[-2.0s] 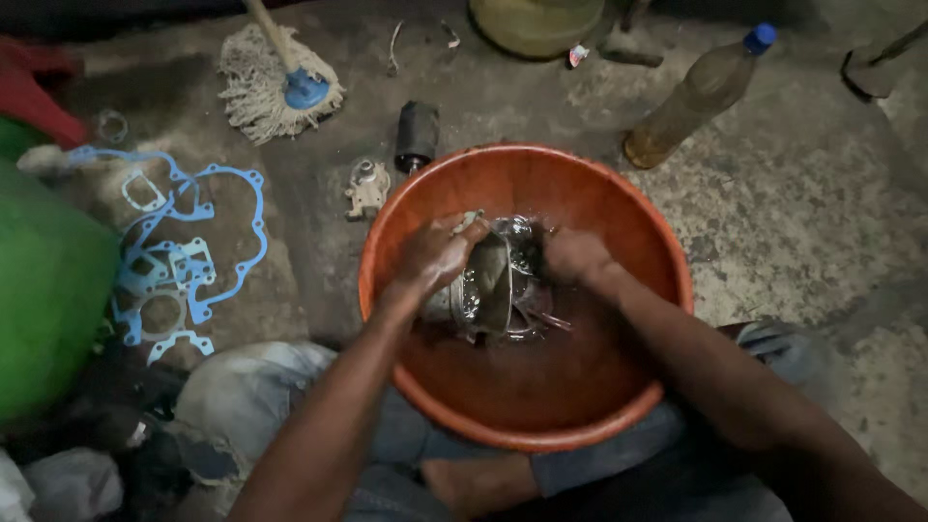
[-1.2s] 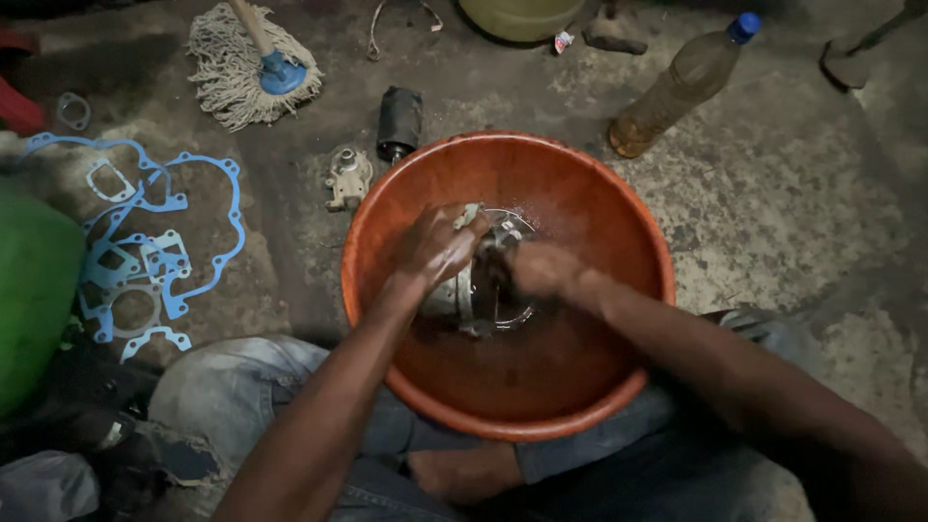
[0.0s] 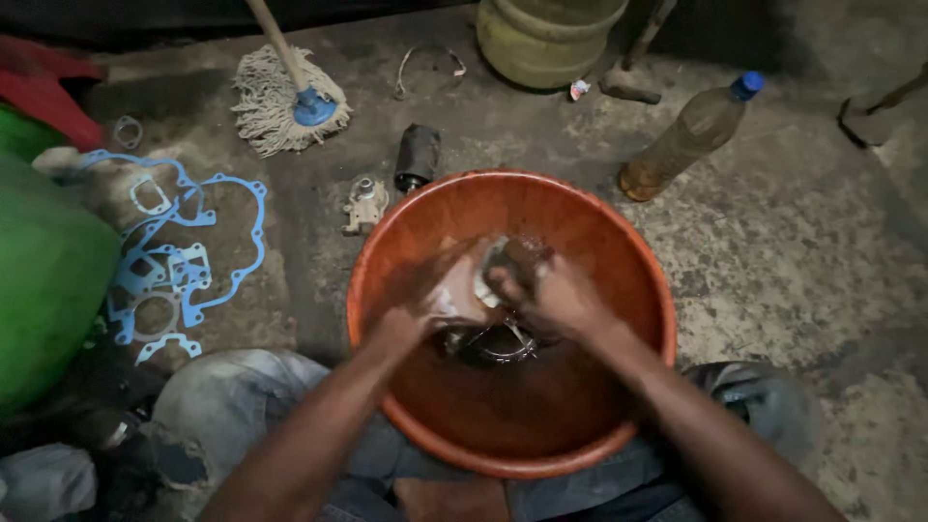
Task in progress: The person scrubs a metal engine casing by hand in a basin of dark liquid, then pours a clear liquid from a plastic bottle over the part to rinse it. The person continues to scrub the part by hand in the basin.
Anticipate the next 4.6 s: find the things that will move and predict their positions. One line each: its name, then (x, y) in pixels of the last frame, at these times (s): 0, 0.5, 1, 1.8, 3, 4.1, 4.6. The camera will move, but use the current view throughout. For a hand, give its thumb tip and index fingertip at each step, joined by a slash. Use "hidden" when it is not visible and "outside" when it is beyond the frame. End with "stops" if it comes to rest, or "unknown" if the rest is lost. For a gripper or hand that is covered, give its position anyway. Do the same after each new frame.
small dark scrubbing brush: (513, 267) (510, 268) (500, 269) (513, 271) (529, 267) (515, 253) (542, 251)
left hand: (502, 313)/(489, 233) (490, 305)/(479, 248) (494, 306)/(483, 246) (490, 324)/(504, 245) (457, 330)/(473, 232) (458, 323)/(462, 252) (466, 323)/(480, 240)
right hand: (509, 273)/(527, 261) (509, 267)/(512, 259) (501, 261)/(511, 264) (515, 267)/(519, 265) (541, 281)/(541, 279) (516, 263)/(533, 258) (552, 269)/(560, 259)

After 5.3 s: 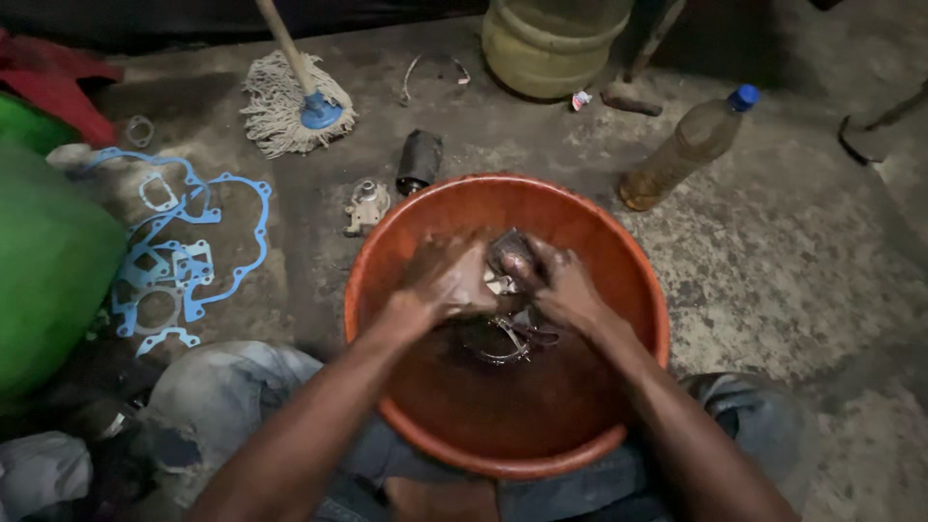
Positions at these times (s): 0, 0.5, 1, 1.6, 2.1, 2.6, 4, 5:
metal engine casing: (493, 284) (499, 280) (489, 270) (487, 267) (479, 270) (480, 273) (470, 283) (486, 283)
small dark scrubbing brush: (512, 255) (522, 273) (520, 266) (529, 265) (541, 265) (539, 269) (502, 254) (497, 255)
left hand: (504, 303)/(485, 237) (513, 314)/(490, 239) (506, 300)/(494, 246) (509, 288)/(488, 242) (484, 287)/(474, 238) (485, 292)/(474, 238) (465, 268)/(471, 228) (507, 291)/(492, 232)
right hand: (511, 264)/(516, 233) (530, 277)/(527, 250) (557, 283)/(536, 261) (540, 264)/(541, 256) (553, 284)/(540, 240) (542, 280)/(538, 244) (518, 282)/(537, 231) (516, 261)/(510, 237)

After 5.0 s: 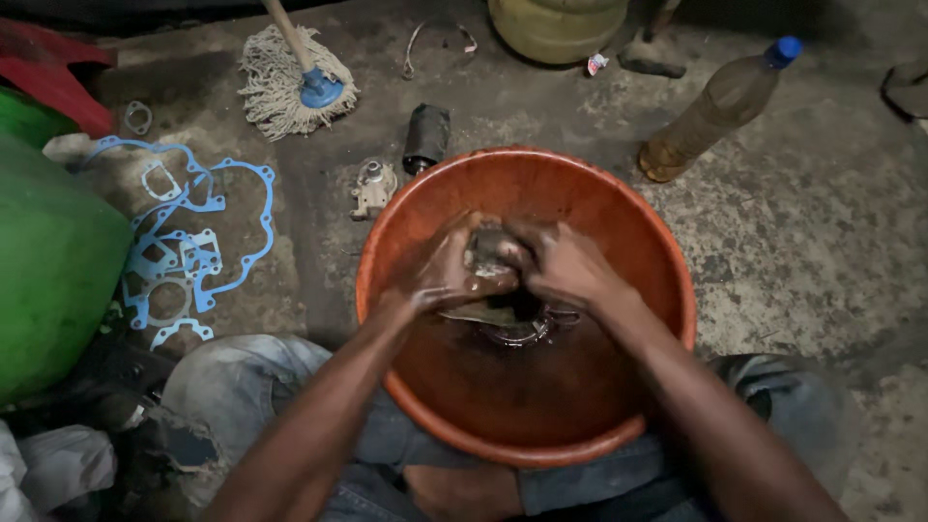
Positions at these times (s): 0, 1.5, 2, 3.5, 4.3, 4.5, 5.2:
metal engine casing: (489, 278) (486, 280) (482, 287) (483, 292) (505, 266) (502, 266) (512, 269)
small dark scrubbing brush: (499, 248) (557, 228) (557, 248) (501, 257) (549, 261) stops
left hand: (510, 286)/(494, 225) (484, 305)/(478, 231) (493, 273)/(486, 251) (463, 297)/(471, 219) (483, 298)/(466, 216) (481, 303)/(471, 218) (488, 305)/(477, 218)
right hand: (519, 255)/(512, 229) (567, 234)/(573, 215) (559, 259)/(559, 242) (513, 258)/(519, 238) (548, 281)/(542, 252) (530, 302)/(520, 252) (558, 287)/(559, 233)

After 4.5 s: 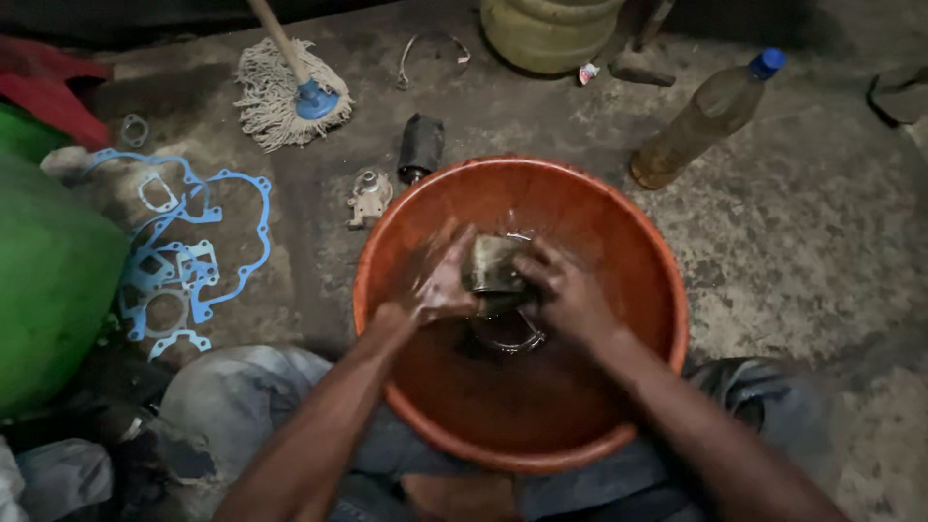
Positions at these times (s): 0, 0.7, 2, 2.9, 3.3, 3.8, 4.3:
metal engine casing: (496, 273) (506, 275) (493, 273) (492, 279) (495, 276) (498, 276) (475, 261)
metal scissors: (534, 323) (534, 323) (534, 323) (534, 323) (534, 323) (534, 323) (507, 310)
left hand: (476, 309)/(465, 226) (483, 311)/(470, 226) (477, 311)/(473, 228) (476, 317)/(468, 231) (474, 317)/(474, 233) (476, 320)/(455, 232) (453, 298)/(427, 211)
right hand: (525, 307)/(514, 258) (552, 292)/(551, 239) (515, 310)/(501, 270) (511, 296)/(488, 277) (522, 298)/(494, 267) (559, 263)/(551, 244) (537, 326)/(545, 311)

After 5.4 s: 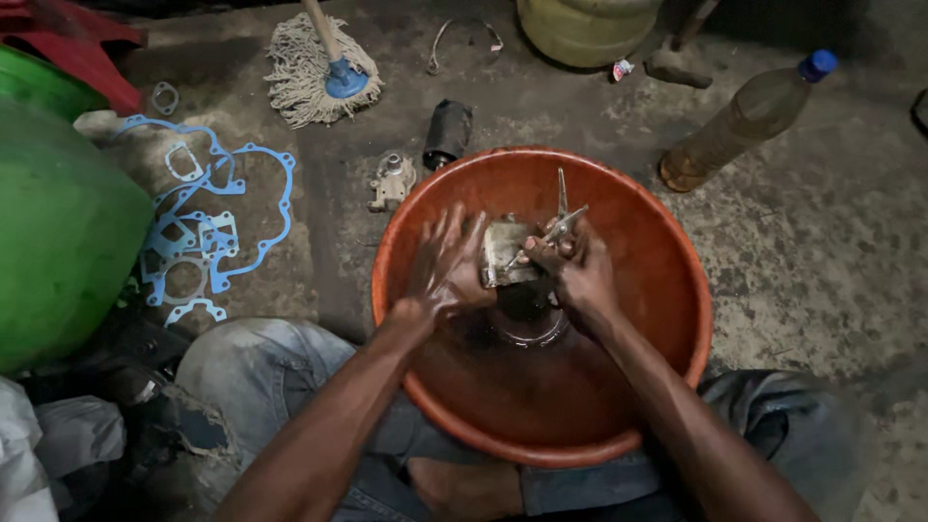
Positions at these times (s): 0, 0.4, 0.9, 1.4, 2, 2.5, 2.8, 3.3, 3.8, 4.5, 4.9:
metal scissors: (552, 232) (549, 235) (555, 235) (563, 231) (561, 233) (561, 233) (554, 245) (550, 248) (528, 247) (557, 258) (580, 284)
right hand: (531, 242)/(545, 232) (531, 248)/(539, 242) (533, 245)/(540, 237) (538, 242)/(544, 238) (535, 244)/(555, 229) (530, 248)/(547, 236) (531, 255)/(548, 248) (552, 253)/(538, 235) (550, 269)/(513, 241) (569, 269)/(549, 254) (589, 304)/(572, 290)

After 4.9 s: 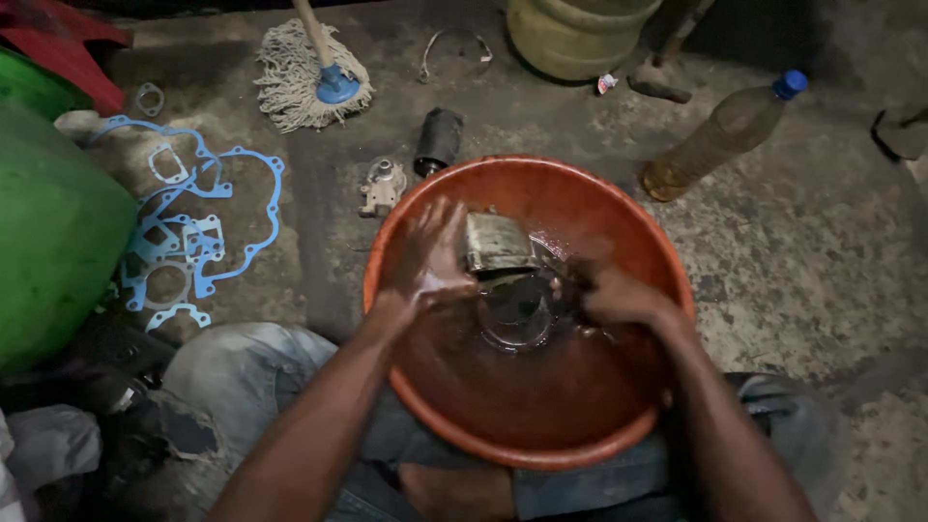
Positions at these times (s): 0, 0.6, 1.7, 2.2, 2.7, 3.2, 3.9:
metal engine casing: (496, 245) (499, 254) (504, 255) (512, 262) (509, 262) (514, 256) (523, 268)
small dark scrubbing brush: hidden hidden (533, 244) (534, 261) (557, 262) (569, 238) (564, 258)
metal scissors: (568, 284) (503, 331) stops
left hand: (474, 289)/(456, 202) (475, 298)/(456, 206) (479, 294)/(486, 212) (490, 301)/(491, 212) (474, 312)/(483, 213) (503, 236)/(502, 216) (551, 288)/(552, 213)
right hand: (575, 305)/(558, 292) (566, 304)/(561, 290) (527, 251)/(540, 228) (529, 256)/(548, 231) (559, 258)/(567, 247) (580, 250)/(596, 240) (561, 263)/(574, 248)

